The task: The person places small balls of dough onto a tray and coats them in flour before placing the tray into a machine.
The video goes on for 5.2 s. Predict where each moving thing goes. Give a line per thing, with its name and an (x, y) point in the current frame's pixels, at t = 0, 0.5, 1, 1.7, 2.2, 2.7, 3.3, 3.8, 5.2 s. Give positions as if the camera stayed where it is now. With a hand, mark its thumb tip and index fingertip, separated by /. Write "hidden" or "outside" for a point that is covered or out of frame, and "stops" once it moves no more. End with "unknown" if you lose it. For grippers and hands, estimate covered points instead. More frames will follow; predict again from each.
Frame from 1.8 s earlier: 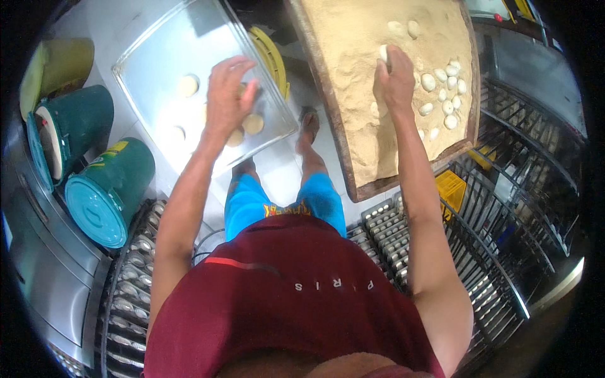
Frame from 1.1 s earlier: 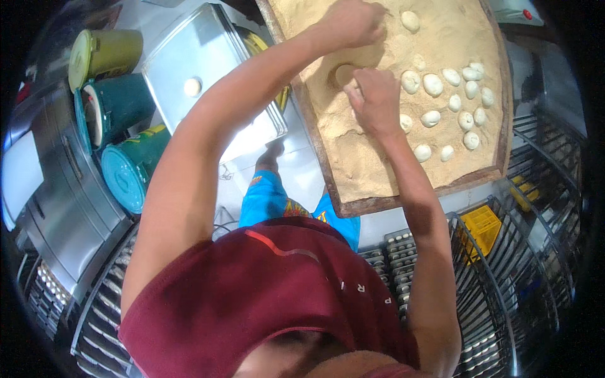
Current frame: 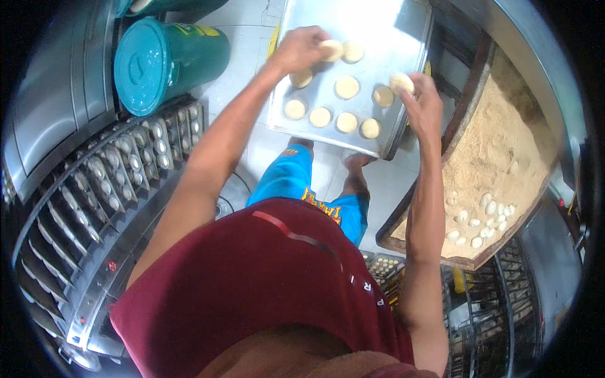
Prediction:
dough ball: (331, 50) (311, 42) (315, 44) stops
dough ball: (401, 84) (390, 61) stops
dough ball: (485, 200) (485, 200) (483, 196) (479, 190) (472, 169) (335, 15) (323, 13) stops
dough ball: (492, 207) (492, 207) (488, 203) (478, 198) (485, 192) (371, 24) (363, 20) stops
dough ball: (514, 166) (514, 166) (514, 166) (514, 166) (514, 166) (514, 166) (514, 166) hidden (493, 135)
dough ball: hidden hidden hidden hidden hidden hidden (500, 190) (488, 190) (477, 192)
left hand: (330, 51)/(325, 40) (306, 38)/(304, 25) (474, 195)/(485, 198) (474, 184)/(484, 177) (464, 173)/(471, 163) (327, 12)/(326, 3) (469, 130)/(485, 127) (505, 161)/(510, 156) (491, 130)/(497, 119)
right hand: (401, 88)/(410, 78) (392, 69)/(403, 56) (481, 206)/(493, 202) (476, 198)/(484, 194) (482, 190)/(489, 190) (370, 24)/(378, 17) (491, 189)/(501, 184) (480, 188)/(492, 180) (475, 191)/(482, 186)

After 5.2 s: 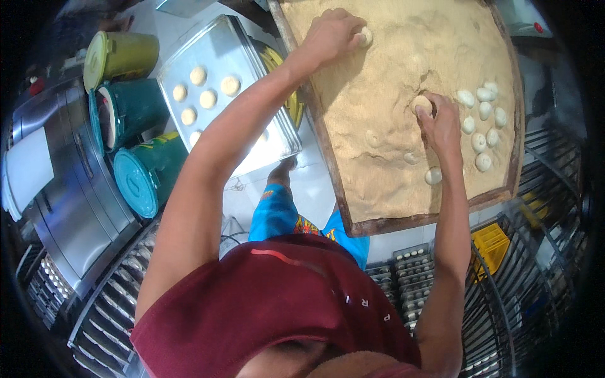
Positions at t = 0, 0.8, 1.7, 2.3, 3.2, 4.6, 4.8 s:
dough ball: (364, 37) (364, 80) (181, 74) (162, 83) stops
dough ball: (423, 105) (422, 107) (239, 60) (222, 67) stops
dough ball: hidden hidden hidden hidden (377, 74) (210, 53) (211, 53)
dough ball: (466, 97) (466, 97) (466, 97) (466, 97) (430, 102) (209, 46) (197, 51)
left hand: (360, 35)/(360, 19) (366, 78)/(357, 66) (183, 70)/(181, 67) (221, 56)/(216, 44) (374, 78)/(387, 59) (200, 54)/(198, 48) (199, 56)/(196, 48)
right hand: (421, 107)/(429, 94) (418, 110)/(427, 101) (232, 60)/(238, 51) (360, 76)/(367, 61) (422, 108)/(426, 90) (222, 39)/(226, 27) (216, 51)/(216, 35)

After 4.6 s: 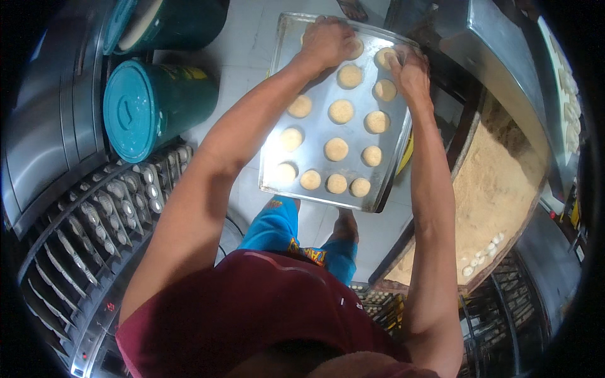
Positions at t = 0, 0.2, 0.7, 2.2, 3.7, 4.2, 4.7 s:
metal baking tray: (338, 113) (338, 113) (339, 117) (313, 223) (398, 302) (392, 293) (385, 287)
dough ball: (354, 47) (354, 48) hidden (394, 306) stops
dough ball: (386, 59) (382, 56) hidden (376, 299) stops
left hand: (354, 44)/(351, 33) (351, 46)/(352, 32) (268, 144)/(264, 131) (201, 192)/(204, 178) (424, 294)/(422, 287) (412, 286)/(412, 281) (405, 283)/(405, 278)
right hand: (388, 57)/(397, 48) (379, 64)/(390, 48) (384, 184)/(393, 176) (345, 279)/(337, 267) (367, 298)/(370, 291) (373, 287)/(372, 283) (368, 273)/(372, 269)

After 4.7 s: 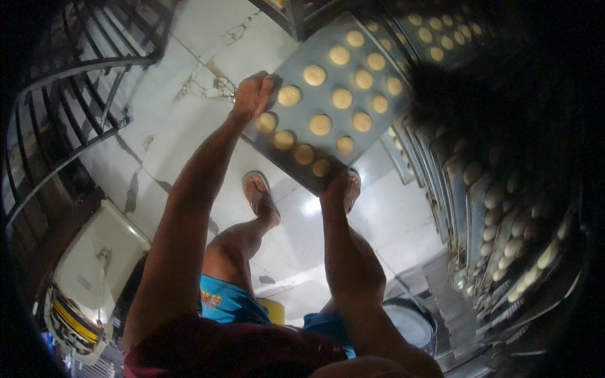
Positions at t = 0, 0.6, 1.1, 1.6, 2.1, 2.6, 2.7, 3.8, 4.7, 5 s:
metal baking tray: (333, 102) (344, 77) (375, 61) (380, 53) (376, 59) stops
dough ball: hidden hidden hidden hidden hidden outside outside (228, 374) (232, 376) (224, 373)
left hand: (270, 78)/(268, 83) (275, 119)/(275, 114) (333, 95)/(325, 82) (346, 81)/(342, 70) (256, 209)/(249, 186) outside/(228, 375) outside (245, 372)/(239, 372) (244, 364)/(236, 363) (236, 364)/(230, 362)
right hand: (346, 166)/(335, 158) (351, 136)/(343, 131) (367, 132)/(371, 127) (362, 148)/(363, 146) (373, 205)/(378, 191) (338, 185)/(339, 165) (291, 174)/(290, 159) (229, 356)/(218, 356) (233, 361)/(223, 360) (221, 360)/(215, 358)

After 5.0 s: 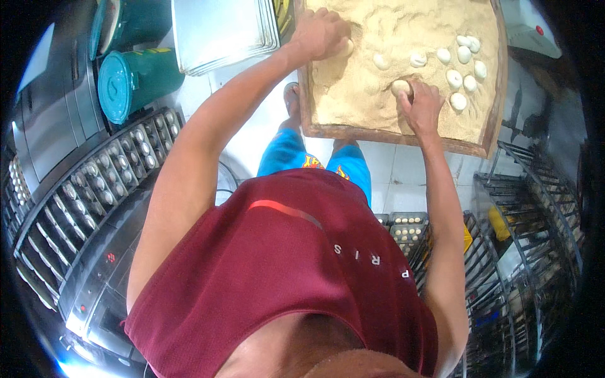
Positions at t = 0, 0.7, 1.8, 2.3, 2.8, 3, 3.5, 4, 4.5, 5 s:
dough ball: (346, 45) (243, 40) (189, 51) stops
dough ball: (401, 89) (296, 41) (206, 41) stops
dough ball: hidden hidden hidden (360, 72) (368, 62) (353, 54) (310, 34) (237, 37) (240, 38) (229, 38)
dough ball: (418, 60) (418, 60) (418, 60) (397, 72) (410, 59) (404, 57) (360, 35) (252, 33) (249, 30) (243, 30)
left hand: (342, 41)/(344, 28) (248, 44)/(244, 37) (361, 77)/(375, 68) (352, 78)/(366, 65) (370, 50)/(374, 37) (364, 69)/(363, 53) (311, 43)/(309, 27) (228, 42)/(225, 25) (238, 46)/(238, 30) (272, 38)/(272, 19)
right hand: (405, 94)/(410, 82) (315, 49)/(321, 34) (413, 80)/(424, 64) (391, 87)/(398, 70) (415, 62)/(423, 53) (404, 66)/(413, 58) (366, 43)/(379, 32) (253, 32)/(260, 24) (251, 34)/(253, 22) (341, 56)/(354, 41)

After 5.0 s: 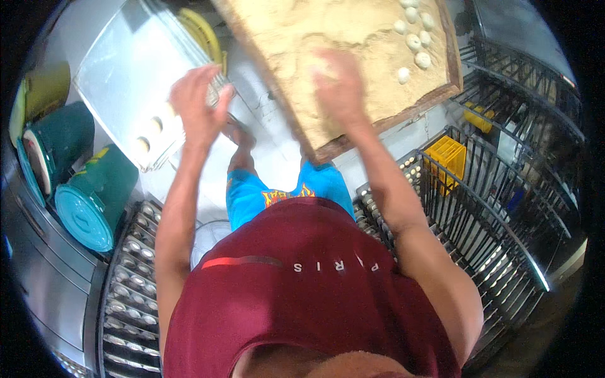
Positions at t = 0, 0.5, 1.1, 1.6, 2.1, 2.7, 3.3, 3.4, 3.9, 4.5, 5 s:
dough ball: (413, 42) (396, 44) (378, 48) (243, 70) (138, 121) (124, 125) (119, 127) (119, 127) (119, 127) (119, 127) hidden
dough ball: (404, 75) (401, 76) (399, 73) (392, 78) (177, 101) (150, 91) (135, 103) (135, 103) (135, 103) (135, 103) hidden
dough ball: (400, 26) (400, 26) (400, 26) (400, 26) (400, 26) (400, 26) (400, 26) (396, 29) (378, 42) (233, 56) (133, 99)
dough ball: (423, 60) (423, 60) (423, 60) (423, 60) (423, 60) (421, 58) (419, 57) (416, 55) (390, 60) (397, 64) (195, 74)
left hand: (228, 89)/(219, 69) (400, 47)/(406, 37) (368, 50)/(373, 31) (372, 74)/(368, 62) (144, 116)/(139, 110) (126, 122)/(121, 113) (371, 43)/(386, 28) (385, 35)/(396, 23) (365, 48)/(377, 32) (368, 38)/(366, 26) (144, 94)/(135, 90)
right hand: (311, 73)/(316, 52) (383, 79)/(390, 75) (390, 69)/(396, 55) (388, 81)/(396, 74) (184, 97)/(188, 79) (154, 93)/(149, 83) (408, 61)/(422, 53) (407, 60)/(420, 51) (382, 67)/(390, 54) (388, 62)/(396, 57) (203, 74)/(208, 59)

